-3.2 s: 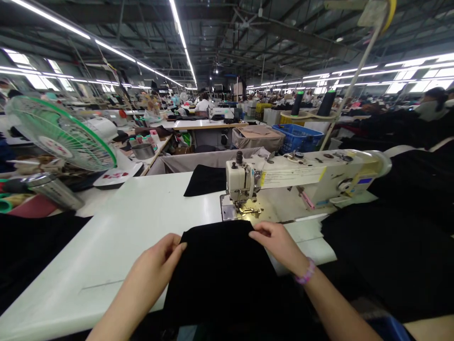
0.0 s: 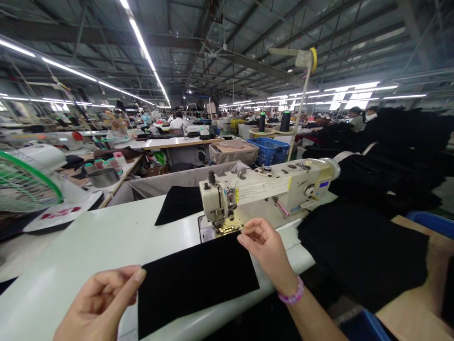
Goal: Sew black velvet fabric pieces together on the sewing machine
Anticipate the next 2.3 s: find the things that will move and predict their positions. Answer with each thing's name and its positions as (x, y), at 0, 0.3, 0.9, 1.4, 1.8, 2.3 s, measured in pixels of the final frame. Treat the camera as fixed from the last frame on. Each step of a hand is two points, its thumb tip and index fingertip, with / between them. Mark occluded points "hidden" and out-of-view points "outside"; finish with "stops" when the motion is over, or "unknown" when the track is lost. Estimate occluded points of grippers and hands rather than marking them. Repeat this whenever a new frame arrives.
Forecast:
black velvet fabric piece: (197, 279) (183, 304) (199, 299) (197, 289) (195, 271) (190, 242)
right hand: (240, 238)/(245, 233) (233, 331)/(228, 334) (248, 307)/(240, 315) (246, 299)/(234, 303) (246, 298)/(230, 297) (232, 261)/(223, 260)

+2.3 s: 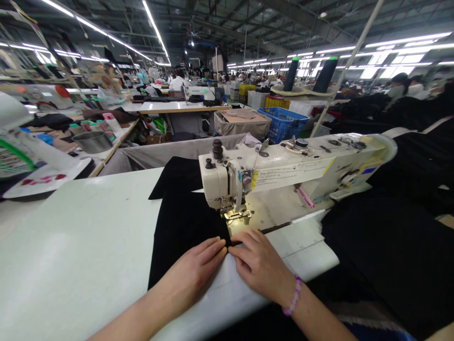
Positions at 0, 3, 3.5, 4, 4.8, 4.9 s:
black velvet fabric piece: (186, 232) (165, 191) stops
black velvet fabric piece: hidden outside hidden (210, 329) (209, 298) (210, 308)
left hand: (215, 264)/(233, 254) outside unknown
right hand: (238, 256)/(227, 254) outside unknown

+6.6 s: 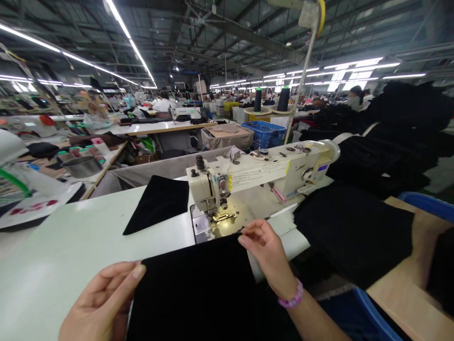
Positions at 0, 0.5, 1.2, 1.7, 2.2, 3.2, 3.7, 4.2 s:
black velvet fabric piece: (195, 292) (185, 305) (188, 283) (184, 260) (179, 230) (160, 214) stops
black velvet fabric piece: hidden hidden hidden hidden hidden (334, 215) (349, 224) (361, 221)
left hand: (144, 270)/(129, 267) (208, 231)/(207, 231) (205, 219)/(204, 218) (210, 307)/(231, 289) (204, 258)/(219, 249) (191, 223)/(192, 211) (201, 265)/(211, 259) unknown
right hand: (240, 237)/(247, 231) (239, 311)/(226, 315) (239, 289)/(225, 295) (238, 289)/(223, 290) (224, 249)/(215, 250) (326, 238)/(327, 238) (322, 240)/(326, 245) (335, 240)/(340, 244)

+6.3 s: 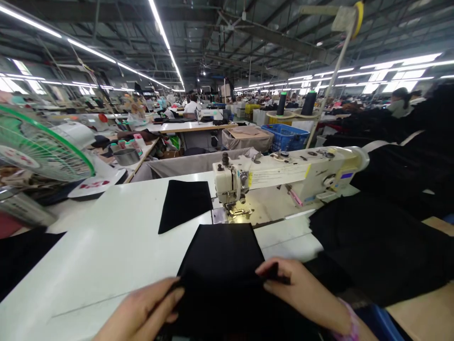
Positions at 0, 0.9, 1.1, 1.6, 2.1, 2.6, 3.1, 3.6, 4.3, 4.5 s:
black velvet fabric piece: (223, 279) (225, 257) (225, 265) (224, 262) (221, 267) (221, 264) (221, 264) (217, 267) (198, 264) (192, 271)
right hand: (265, 288)/(254, 280) (255, 228)/(254, 232) (251, 230)/(250, 232) (257, 230)/(254, 233) (251, 225)/(252, 229) (267, 231)/(267, 226) (266, 231)/(268, 224) (259, 228)/(261, 226) (249, 260)/(251, 252) (239, 297)/(238, 302)

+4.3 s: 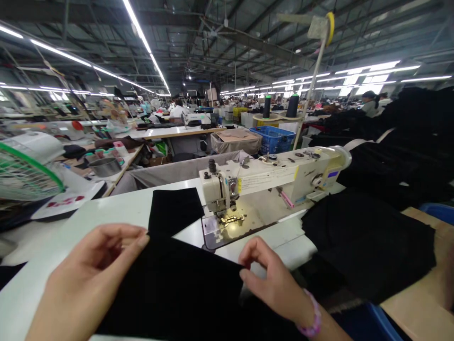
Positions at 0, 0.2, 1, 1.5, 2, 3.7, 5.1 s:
black velvet fabric piece: (184, 292) (178, 299) (200, 277) (197, 274) (192, 238) (177, 209) (171, 217)
black velvet fabric piece: hidden hidden hidden hidden hidden (355, 238) (233, 277)
left hand: (145, 237)/(142, 233) (198, 224)/(199, 225) (214, 221)/(213, 218) (214, 222)/(213, 217) (214, 274)/(230, 263) (199, 226)/(204, 215) (184, 250)/(189, 251)
right hand: (243, 275)/(245, 266) (235, 318)/(234, 324) (247, 288)/(235, 292) (249, 289)/(234, 291) (239, 265)/(223, 260) (386, 215)/(385, 223) (256, 258)/(245, 253)

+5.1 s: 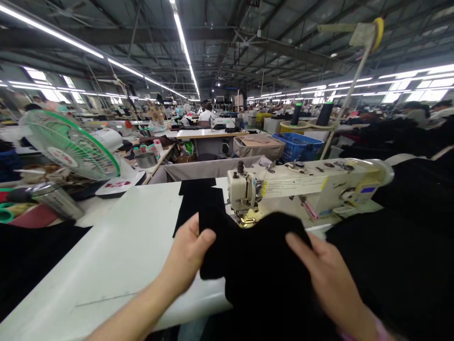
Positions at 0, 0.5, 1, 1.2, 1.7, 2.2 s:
black velvet fabric piece: (259, 265) (245, 174) (240, 288) (236, 262) (240, 266) (235, 264)
right hand: (281, 254)/(270, 249) (364, 173)/(350, 178) (276, 267)/(280, 280) (264, 240)/(263, 240) (268, 233)/(267, 231) (278, 238)/(279, 235)

